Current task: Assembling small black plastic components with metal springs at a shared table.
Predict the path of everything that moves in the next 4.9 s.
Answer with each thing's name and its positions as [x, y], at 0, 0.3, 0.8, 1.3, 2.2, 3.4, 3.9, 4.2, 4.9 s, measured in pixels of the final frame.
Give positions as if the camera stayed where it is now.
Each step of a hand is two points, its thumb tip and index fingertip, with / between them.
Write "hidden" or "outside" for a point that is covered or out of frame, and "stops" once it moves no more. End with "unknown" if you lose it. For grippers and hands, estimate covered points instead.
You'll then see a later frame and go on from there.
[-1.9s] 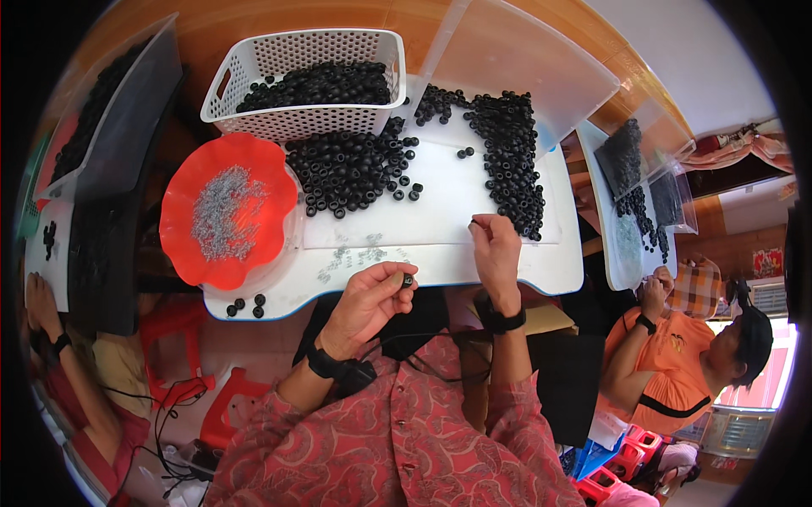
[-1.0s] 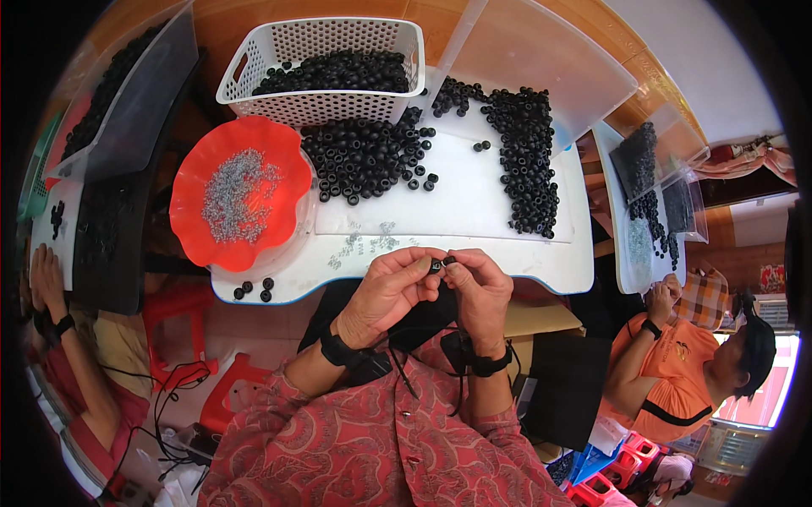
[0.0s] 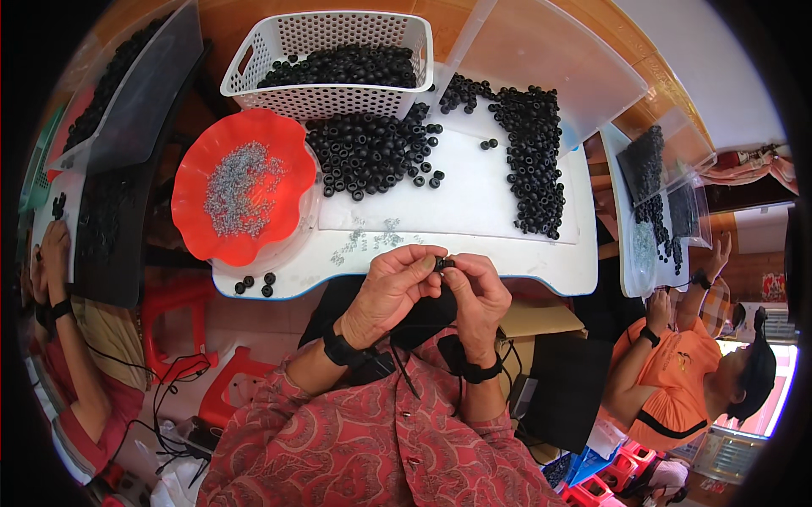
black plastic round housing: [438, 264] [437, 263] [437, 263] [440, 264] [437, 268] [431, 276] [432, 280] [429, 277] [436, 273]
left hand: [428, 257]/[444, 250] [425, 258]/[441, 251] [424, 258]/[442, 251] [427, 259]/[443, 252] [425, 263]/[439, 254] [422, 265]/[428, 263] stops

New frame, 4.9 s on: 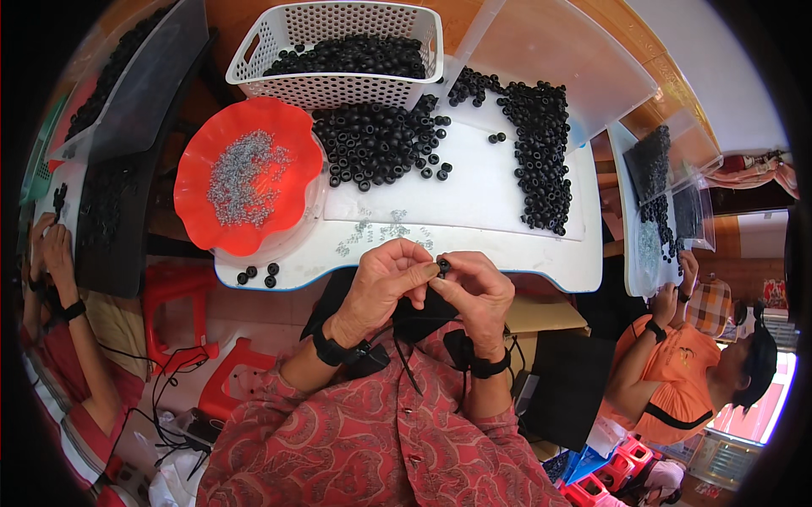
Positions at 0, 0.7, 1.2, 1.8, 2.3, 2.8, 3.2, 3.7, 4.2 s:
left hand: [430, 264]/[430, 259] [428, 272]/[428, 262] [433, 274]/[432, 265] [440, 304]/[450, 255] [445, 305]/[453, 257] [435, 262]/[443, 250] [398, 91]/[402, 99] [448, 168]/[441, 163] [441, 181]/[434, 171]
right hand: [436, 281]/[446, 259] [430, 289]/[437, 261] [432, 292]/[437, 263] [436, 293]/[448, 273] [438, 287]/[449, 273] [433, 283]/[443, 254] [442, 271]/[448, 250] [452, 265]/[456, 251] [512, 239]/[516, 232]

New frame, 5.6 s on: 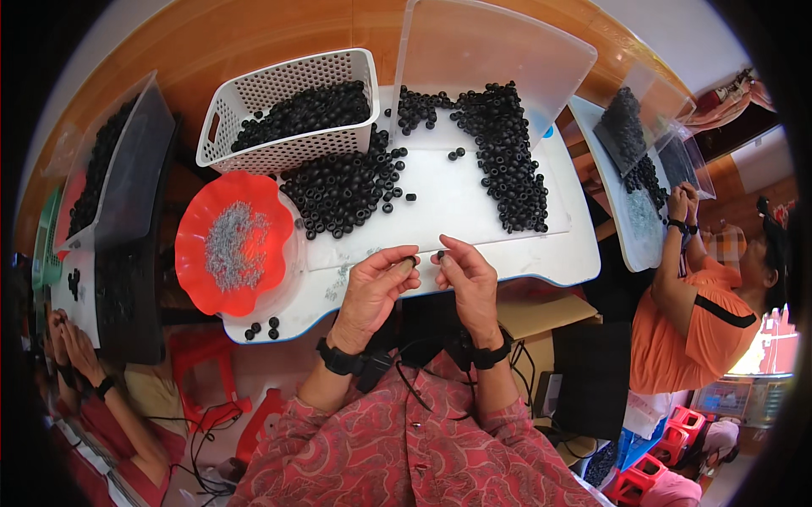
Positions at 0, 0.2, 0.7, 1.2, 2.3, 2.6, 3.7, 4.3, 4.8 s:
black plastic round housing: [415, 260] [416, 267] [378, 271] [378, 274] [383, 281] [386, 287] [396, 307] [406, 305] [410, 301]
small black plastic plunger: [440, 255] [440, 253] [434, 249] hidden hidden [410, 281] [410, 281] [411, 285] [421, 284]
small metal spring: hidden hidden hidden hidden [389, 283] [393, 305] [398, 305] [407, 304] [411, 300]
left hand: [404, 264]/[411, 249] [404, 269]/[412, 253] [368, 273]/[378, 258] [368, 277]/[376, 263] [373, 279]/[383, 268] [387, 301]/[397, 292] [387, 303]/[400, 288] [396, 301]/[407, 280] [398, 297]/[413, 280]
right hand: [444, 258]/[441, 242] [442, 259]/[439, 245] [443, 250]/[443, 237] [414, 266]/[417, 264] [399, 283]/[399, 279] [404, 305]/[406, 299] [417, 282]/[417, 276] [417, 291]/[417, 278] [422, 289]/[416, 276]

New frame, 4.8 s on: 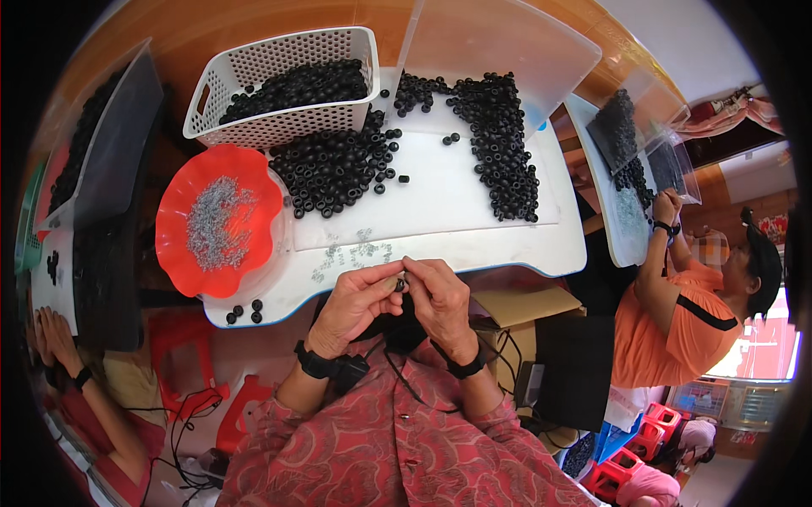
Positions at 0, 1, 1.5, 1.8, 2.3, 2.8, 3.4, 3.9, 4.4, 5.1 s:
black plastic round housing: [401, 285] [417, 270] [420, 271] [420, 271] [420, 271] [417, 271] hidden hidden [414, 271] [413, 273]
small black plastic plunger: [412, 268] [435, 266] [430, 267] stops
small metal spring: [401, 284] [419, 269] hidden hidden hidden hidden hidden hidden hidden hidden
left hand: [388, 280]/[403, 263] [405, 266]/[424, 256] [407, 269]/[424, 258] [409, 268]/[424, 256] [406, 269]/[415, 258] [404, 269]/[413, 258] unknown
right hand: [413, 273]/[408, 259] [436, 273]/[435, 259] [430, 273]/[431, 258] [429, 274]/[431, 261] [431, 272]/[432, 262] [428, 275]/[430, 265] [426, 274]/[427, 266] unknown

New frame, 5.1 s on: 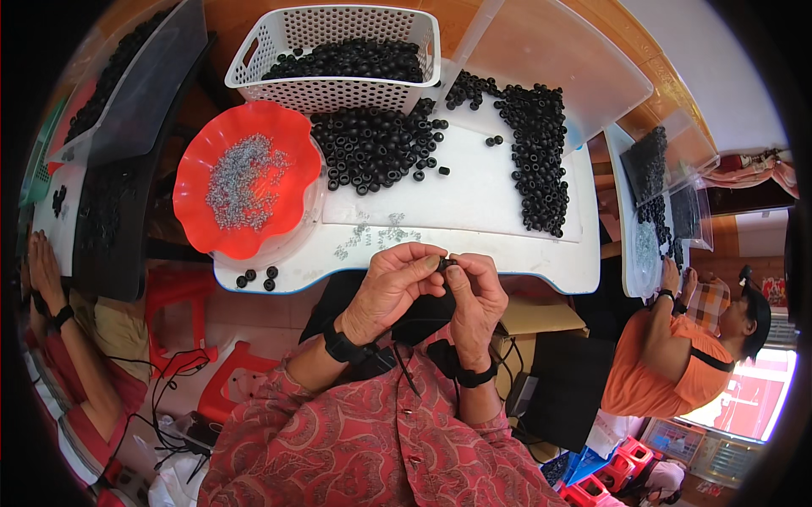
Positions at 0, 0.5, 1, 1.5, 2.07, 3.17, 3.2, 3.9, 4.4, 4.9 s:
black plastic round housing: [439, 265] [439, 267] [434, 269] [427, 277] [422, 281] [431, 268] [431, 268] [439, 264] [433, 223] hidden
right hand: [451, 268]/[454, 262] [449, 272]/[453, 265] [444, 277]/[447, 270] [433, 289]/[437, 283] [424, 293]/[431, 278] [425, 285]/[434, 259] [426, 285]/[434, 259] [433, 279]/[443, 253] [440, 270]/[449, 240] [472, 257]/[475, 245]

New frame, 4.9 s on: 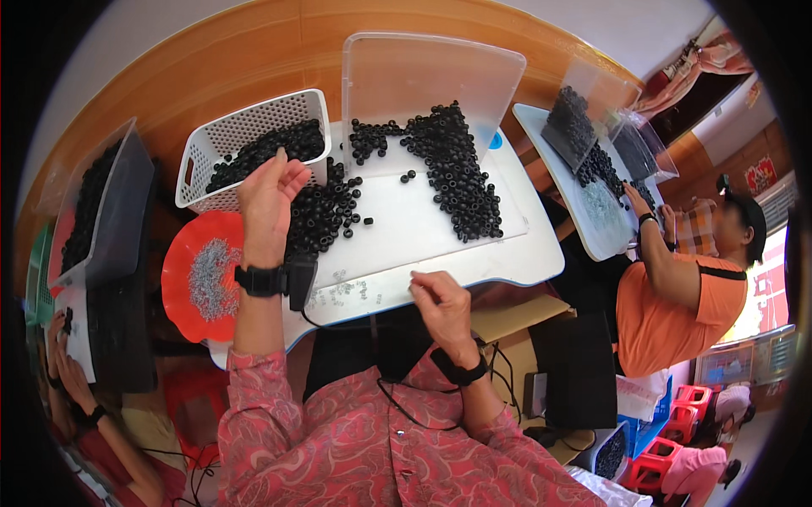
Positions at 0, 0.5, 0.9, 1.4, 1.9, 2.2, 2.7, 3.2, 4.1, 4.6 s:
black plastic round housing: hidden hidden [423, 226] [394, 222] [385, 257] [374, 273] [354, 299] [360, 298] [383, 298] [386, 305]
left hand: [279, 154]/[287, 157] [360, 275]/[361, 267] [377, 288]/[378, 281] [375, 292]/[378, 286] [355, 303]/[359, 296] [363, 302]/[367, 291] [349, 305]/[353, 287] [351, 301]/[360, 288] [373, 299]/[381, 288] [375, 305]/[386, 296]
right hand: [417, 287]/[416, 275] [461, 247]/[465, 231] [457, 244]/[455, 235] [419, 234]/[404, 210] [392, 263]/[390, 231] [373, 304]/[365, 267] [384, 298]/[386, 291] [391, 300]/[391, 294] [394, 300]/[395, 294] [394, 308]/[394, 301]

